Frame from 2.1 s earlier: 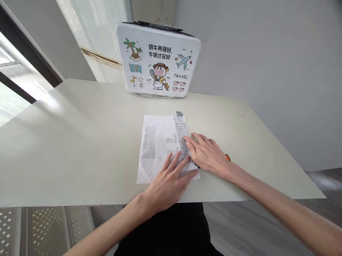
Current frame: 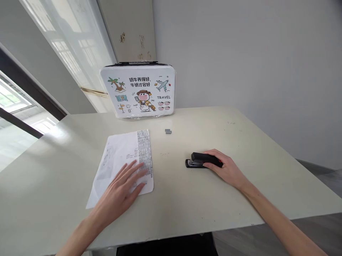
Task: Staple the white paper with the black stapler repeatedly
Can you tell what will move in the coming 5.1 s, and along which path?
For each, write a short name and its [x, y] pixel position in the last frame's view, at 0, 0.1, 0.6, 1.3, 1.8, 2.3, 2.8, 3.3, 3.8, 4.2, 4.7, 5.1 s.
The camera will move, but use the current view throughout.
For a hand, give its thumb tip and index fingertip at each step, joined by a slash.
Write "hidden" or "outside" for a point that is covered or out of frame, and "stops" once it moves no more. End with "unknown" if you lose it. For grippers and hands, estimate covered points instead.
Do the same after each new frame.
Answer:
white printed paper: [125, 165] [125, 166] [137, 171] [213, 163] [221, 160] stops
black stapler: [204, 161] [204, 160] [204, 159] [228, 143] [186, 143] [173, 156] [172, 157] [172, 156] [163, 153] [153, 158] [160, 151] [151, 134]
left hand: [143, 186]/[150, 171] [142, 179]/[144, 160] [154, 187]/[157, 166] [238, 179]/[226, 162] [183, 180]/[184, 184] [150, 152]/[146, 164] [145, 148]/[143, 161] [139, 144]/[139, 156] [133, 143]/[144, 147] [135, 146]/[142, 147] [145, 155]/[150, 150] [136, 148]/[141, 149]
right hand: [204, 162]/[202, 157] [204, 162]/[202, 157] [205, 161]/[203, 156] [230, 143]/[231, 139] [185, 145]/[185, 140] [173, 158]/[172, 153] [184, 143]/[179, 145] [183, 144]/[177, 148] [173, 157]/[163, 152] [160, 162]/[148, 166] [168, 155]/[157, 148] [150, 138]/[154, 134]

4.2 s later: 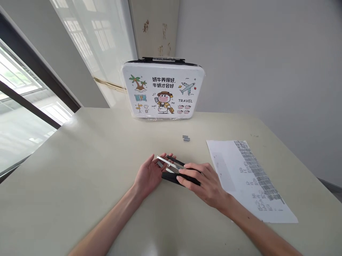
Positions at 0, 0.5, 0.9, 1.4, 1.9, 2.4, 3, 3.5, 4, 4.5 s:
black stapler: [181, 173] [187, 165] [173, 141] [168, 140] stops
gray strip of staples: [160, 164] [158, 164] [157, 164] [158, 164] [205, 155] [232, 157] [265, 160] stops
left hand: [157, 154]/[165, 156] [170, 166]/[173, 159] [160, 157]/[164, 158] [152, 151]/[165, 152] [160, 154]/[171, 158] [165, 158]/[170, 161] stops
right hand: [187, 177]/[176, 182] [196, 170]/[189, 165] [173, 145]/[176, 141] [167, 151]/[167, 145] [207, 157]/[206, 156] [262, 160]/[266, 158] [186, 185]/[185, 190] [186, 185]/[185, 191] [186, 185]/[185, 191] [190, 194]/[187, 198]

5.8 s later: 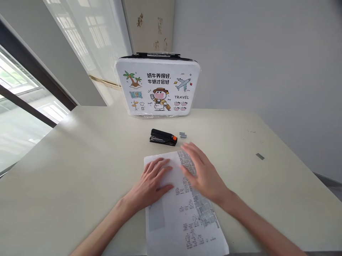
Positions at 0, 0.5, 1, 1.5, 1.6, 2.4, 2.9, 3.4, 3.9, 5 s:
white printed paper: [179, 201] [158, 188] [153, 175] stops
black stapler: [164, 137] [179, 139] [211, 167] [208, 167] [208, 167] [208, 167] [209, 166] stops
left hand: [172, 184]/[174, 170] [154, 171]/[160, 158] [150, 159]/[154, 149] [148, 157]/[151, 149] [148, 158]/[151, 149] [164, 160]/[169, 156] [197, 168]/[194, 166] [184, 154]/[181, 151] [182, 132]/[181, 131] [180, 125]/[178, 130]
right hand: [183, 166]/[180, 146] [182, 143]/[182, 137] [215, 170]/[211, 164] [225, 159]/[215, 158] [224, 159]/[215, 157] [224, 160]/[216, 160] [222, 162]/[214, 160] [213, 170]/[212, 164] stops

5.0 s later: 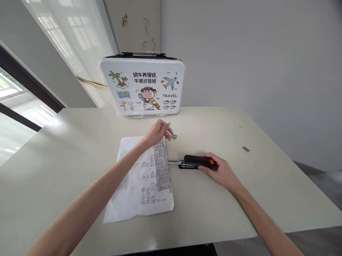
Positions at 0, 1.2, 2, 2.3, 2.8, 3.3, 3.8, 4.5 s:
gray strip of staples: [168, 126] [166, 157] [174, 162] [175, 162] [175, 162] [173, 160] [174, 159] [179, 162]
left hand: [168, 124]/[167, 128] [166, 149]/[173, 150] [174, 163]/[181, 154] [176, 162]/[182, 159] [177, 163]/[178, 161] [178, 160]/[177, 162] [174, 158]/[178, 158] [176, 161]/[177, 161]

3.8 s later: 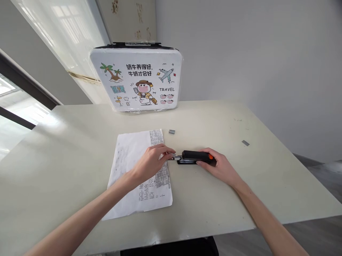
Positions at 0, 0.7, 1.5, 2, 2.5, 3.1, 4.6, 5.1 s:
white printed paper: [139, 171] [139, 171] [139, 171] [139, 171] [139, 171] [139, 171] [143, 193] [145, 193]
black stapler: [197, 157] [197, 158] [197, 157] [197, 157] [196, 160] [197, 160] [197, 206] [189, 210]
left hand: [172, 154]/[176, 154] [173, 157]/[175, 157] [174, 157]/[174, 156] [174, 159]/[173, 155] [177, 168]/[177, 163] [186, 166]/[179, 155] [148, 233]/[182, 221] [153, 230]/[184, 221]
right hand: [198, 161]/[197, 156] [198, 161]/[197, 155] [198, 161]/[198, 156] [198, 161]/[198, 156] [198, 162]/[198, 157] [198, 163]/[198, 158] [200, 195]/[191, 188] [179, 191]/[172, 183]

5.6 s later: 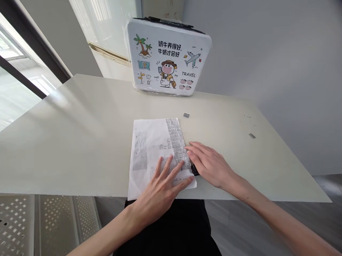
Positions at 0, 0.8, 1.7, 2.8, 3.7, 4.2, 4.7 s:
white printed paper: [160, 156] [160, 156] [160, 156] [155, 152] [150, 133] [159, 146] [159, 145]
black stapler: [197, 169] [198, 169] [210, 167] [208, 164] [219, 159] [219, 151] [217, 151]
left hand: [168, 185]/[195, 179] [169, 186]/[195, 179] [170, 186]/[194, 178] [169, 183]/[179, 165] [143, 145]/[143, 125] [160, 163]/[166, 143] [189, 150]/[188, 144]
right hand: [189, 153]/[184, 149] [191, 152]/[184, 148] [187, 155]/[182, 146] [212, 167]/[208, 162] [222, 162]/[218, 156] [224, 154]/[219, 148] [233, 150]/[222, 147]

